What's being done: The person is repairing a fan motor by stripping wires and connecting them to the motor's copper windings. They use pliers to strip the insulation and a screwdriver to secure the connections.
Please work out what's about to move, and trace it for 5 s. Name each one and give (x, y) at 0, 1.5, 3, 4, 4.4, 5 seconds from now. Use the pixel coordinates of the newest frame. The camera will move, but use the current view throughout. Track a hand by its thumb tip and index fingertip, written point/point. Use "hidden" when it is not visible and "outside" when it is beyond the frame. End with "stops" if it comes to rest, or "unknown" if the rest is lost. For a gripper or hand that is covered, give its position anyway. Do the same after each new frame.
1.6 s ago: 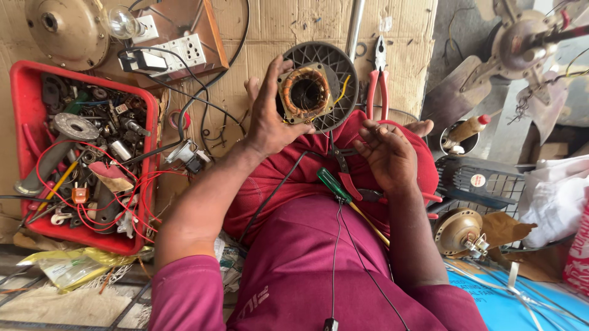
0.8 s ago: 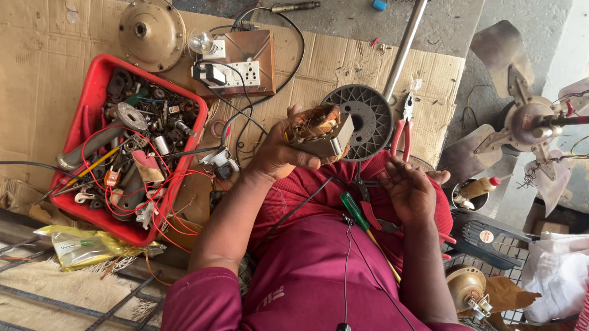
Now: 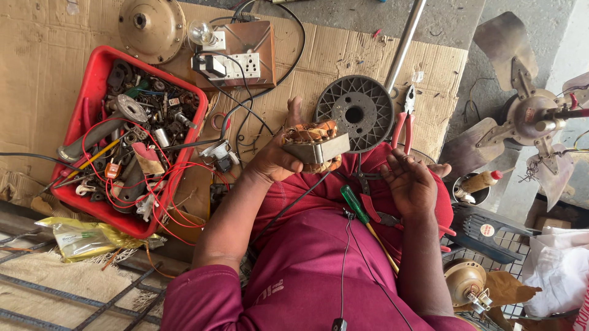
fan motor stator with copper windings: (316, 145) (316, 162) (316, 158) (288, 183) (308, 178) (315, 172)
left hand: (298, 167)/(298, 94) (308, 183)/(334, 152) (301, 176)/(332, 150) (270, 201)/(297, 170) (293, 200)/(318, 166) (302, 193)/(325, 159)
right hand: (411, 157)/(407, 156) (361, 186)/(358, 188) (401, 164)/(396, 161) (414, 138)/(414, 137) (411, 147)/(410, 148) (431, 127)/(437, 128)

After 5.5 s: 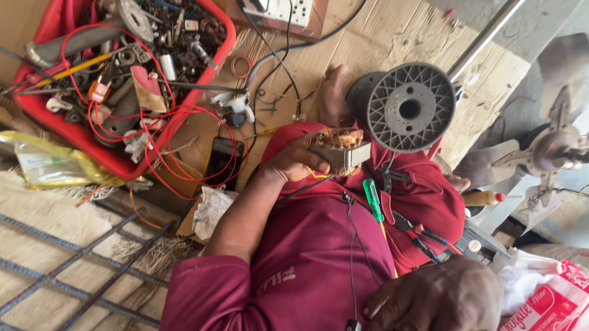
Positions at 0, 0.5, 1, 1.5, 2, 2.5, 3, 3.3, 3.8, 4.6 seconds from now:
fan motor stator with copper windings: (340, 151) (344, 147) (378, 155) (399, 132) (392, 127) (390, 151) (366, 144) (353, 167) (321, 148) (347, 130)
yellow-handled screwdriver: hidden hidden hidden hidden hidden (323, 81) (385, 101) (374, 119) (530, 190) (550, 200)
left hand: (323, 171)/(354, 137) (333, 170)/(353, 133) (374, 192)/(390, 136) (267, 120)/(260, 109) (248, 138)/(248, 134) (324, 127)/(332, 102) (364, 170)/(375, 130) (337, 185)/(361, 138) (299, 156)/(325, 129) (325, 135)/(347, 80)
right hand: outside/(448, 326) (385, 209)/(386, 194) (381, 178)/(394, 142) (413, 145)/(408, 122) (404, 138)/(404, 119) (402, 175)/(401, 127) (389, 168)/(388, 129) (406, 126)/(370, 118) (521, 204)/(512, 179) outside/(550, 198)

